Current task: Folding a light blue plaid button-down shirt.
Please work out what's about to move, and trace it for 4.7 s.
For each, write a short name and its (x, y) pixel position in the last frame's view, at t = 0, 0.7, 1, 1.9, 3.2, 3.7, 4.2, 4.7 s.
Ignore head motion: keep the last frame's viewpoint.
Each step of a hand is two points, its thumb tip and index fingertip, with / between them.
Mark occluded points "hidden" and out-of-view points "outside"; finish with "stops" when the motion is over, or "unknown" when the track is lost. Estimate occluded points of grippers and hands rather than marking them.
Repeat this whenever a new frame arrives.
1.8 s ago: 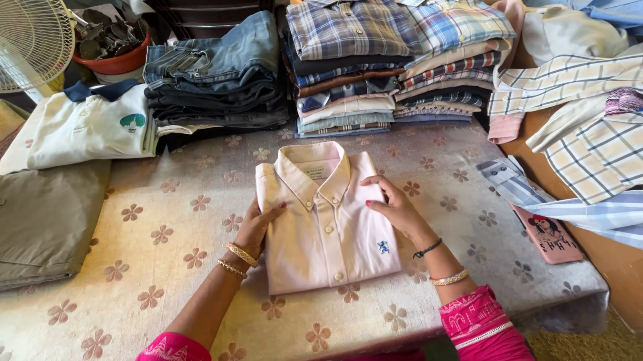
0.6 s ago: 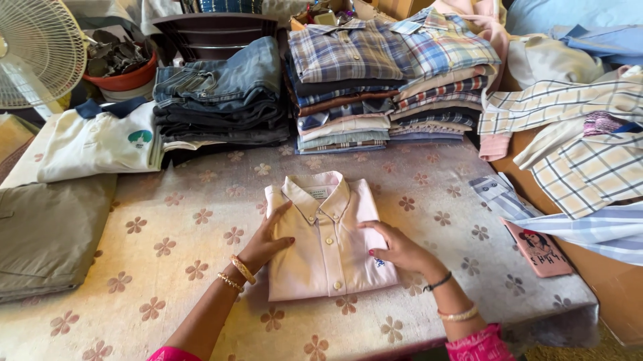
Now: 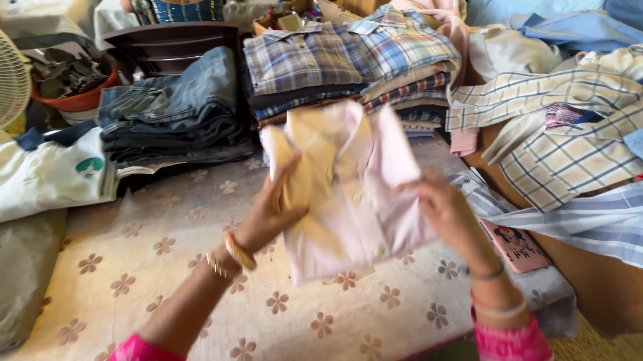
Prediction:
folded pale pink shirt: (350, 191) (388, 33) stops
light blue plaid shirt: (635, 142) (635, 142) (635, 142) (635, 142) outside (518, 278) (414, 295) (397, 286)
left hand: (308, 212)/(300, 153) (360, 54)/(349, 30) (370, 54)/(361, 42) (324, 267)/(327, 238) (318, 263)/(324, 241) (280, 236)/(284, 214) (310, 274)/(317, 241) (302, 275)/(303, 267)
right hand: (414, 194)/(398, 191) (432, 38)/(426, 32) (442, 29)/(438, 19) (415, 185)/(411, 177) (480, 104)/(500, 89) (211, 257)/(209, 237) (341, 269)/(338, 250) (463, 277)/(472, 252)

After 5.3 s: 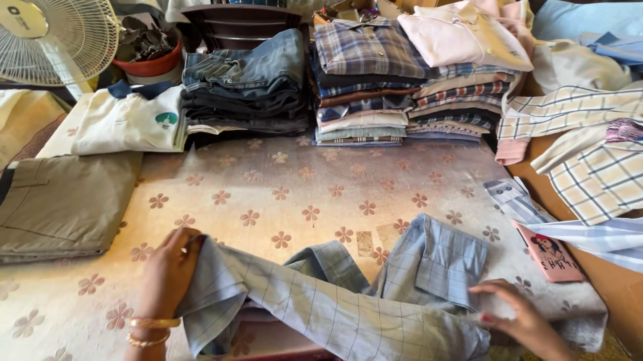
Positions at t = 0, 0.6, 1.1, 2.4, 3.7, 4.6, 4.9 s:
light blue plaid shirt: (352, 306) (352, 306) (350, 288) (281, 250) (274, 251) (280, 210) (279, 209)
left hand: (197, 241)/(197, 236) (231, 256)/(232, 252) (228, 250)/(233, 243) (195, 177)/(188, 162) (201, 165)/(189, 160) (136, 113)/(127, 107) (166, 116)/(166, 117)
right hand: (480, 318)/(472, 293) (460, 298)/(458, 286) (460, 212)/(461, 206) (355, 230)/(346, 218) (329, 277)/(305, 233) (438, 174)/(448, 149) (357, 229)/(351, 196)

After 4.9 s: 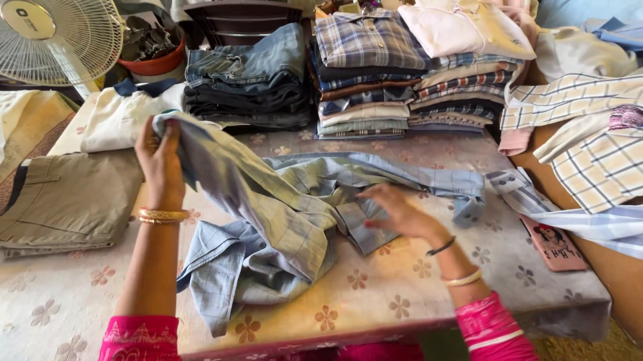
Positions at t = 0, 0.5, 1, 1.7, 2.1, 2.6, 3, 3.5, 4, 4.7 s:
light blue plaid shirt: (286, 211) (297, 208) (308, 186) (343, 97) (333, 228) (337, 234) (339, 235) (345, 234) (366, 229) (337, 232)
left hand: (173, 121)/(172, 122) (249, 84)/(248, 75) (218, 35)/outside (99, 49)/(101, 40) (163, 268)/(167, 277) (171, 261)/(167, 249) (352, 205)/(335, 185) (363, 155)/(360, 147) (281, 141)/(286, 132) (236, 167)/(216, 153)
right hand: (364, 228)/(357, 196) (320, 247)/(322, 236) (306, 271)/(308, 255) (529, 101)/(533, 83) (464, 280)/(450, 274) (468, 219)/(466, 213) (430, 166)/(436, 166) (431, 174)/(437, 169) (462, 155)/(462, 155) (422, 192)/(429, 164)

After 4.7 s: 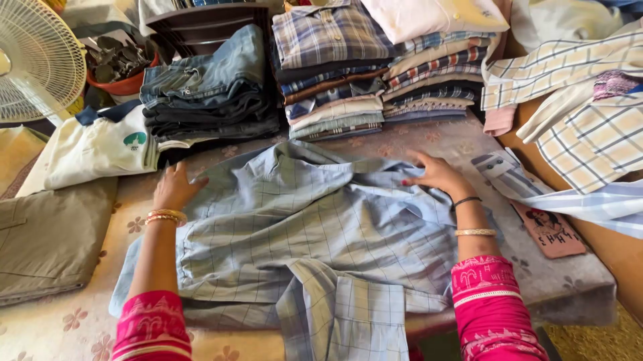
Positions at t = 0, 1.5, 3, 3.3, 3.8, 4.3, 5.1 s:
light blue plaid shirt: (316, 236) (308, 228) (319, 223) (317, 224) (318, 223) (316, 233) (312, 233)
left hand: (209, 179)/(188, 167) (177, 191)/(171, 188) (173, 289)/(170, 251) (166, 282)/(167, 260) (149, 268)/(151, 248) (144, 320)/(153, 301) (251, 215)/(245, 187)
right hand: (403, 184)/(409, 153) (419, 159)/(435, 143) (459, 194)/(457, 165) (461, 189)/(461, 168) (479, 183)/(468, 174) (488, 224)/(480, 207) (365, 195)/(364, 165)

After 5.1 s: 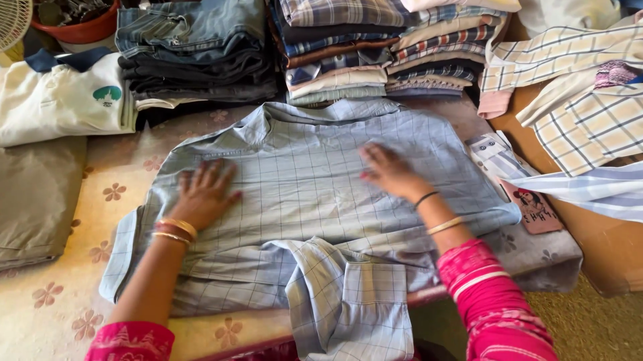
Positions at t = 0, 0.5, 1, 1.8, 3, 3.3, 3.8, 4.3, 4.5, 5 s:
left hand: (243, 192)/(234, 162) (203, 169)/(189, 147) (161, 198)/(147, 198) (254, 198)/(250, 171) (204, 169)/(181, 148) (202, 170)/(179, 150) (200, 169)/(176, 148) (195, 166)/(177, 149) (206, 142)/(189, 131) (264, 114)/(257, 109)
right hand: (361, 176)/(359, 146) (372, 159)/(369, 140) (377, 148)/(380, 127) (338, 174)/(329, 157) (413, 131)/(421, 121) (437, 119)/(441, 117) (424, 127)/(425, 120) (431, 138)/(435, 148) (430, 138)/(433, 147) (427, 137)/(429, 147)

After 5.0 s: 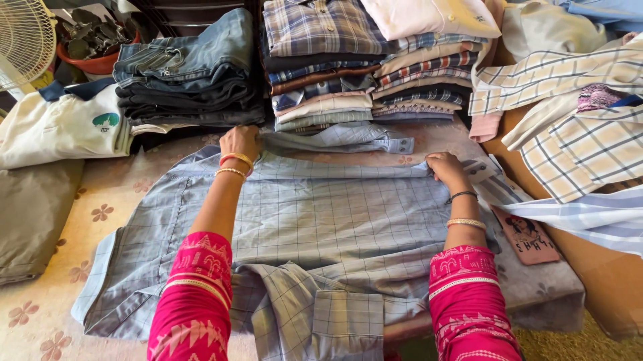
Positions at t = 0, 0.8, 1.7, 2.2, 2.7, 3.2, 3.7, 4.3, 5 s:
light blue plaid shirt: (299, 237) (301, 257) (294, 261) (299, 262) (298, 261) (301, 260) (298, 258) (303, 263) (295, 266)
left hand: (262, 138)/(255, 133) (245, 252)/(225, 245) (326, 336)/(329, 331) (152, 213)/(159, 191) (119, 220)/(126, 218) (143, 214)/(138, 211) (141, 207)/(135, 199) (192, 249)/(193, 236) (160, 216)/(153, 219)
right hand: (428, 158)/(430, 169) (434, 164)/(440, 176) (424, 194)/(427, 186) (429, 191)/(432, 185) (433, 189)/(436, 184) (436, 189)/(439, 184) (436, 179)/(443, 168) (438, 171)/(450, 168) (429, 160)/(438, 159)

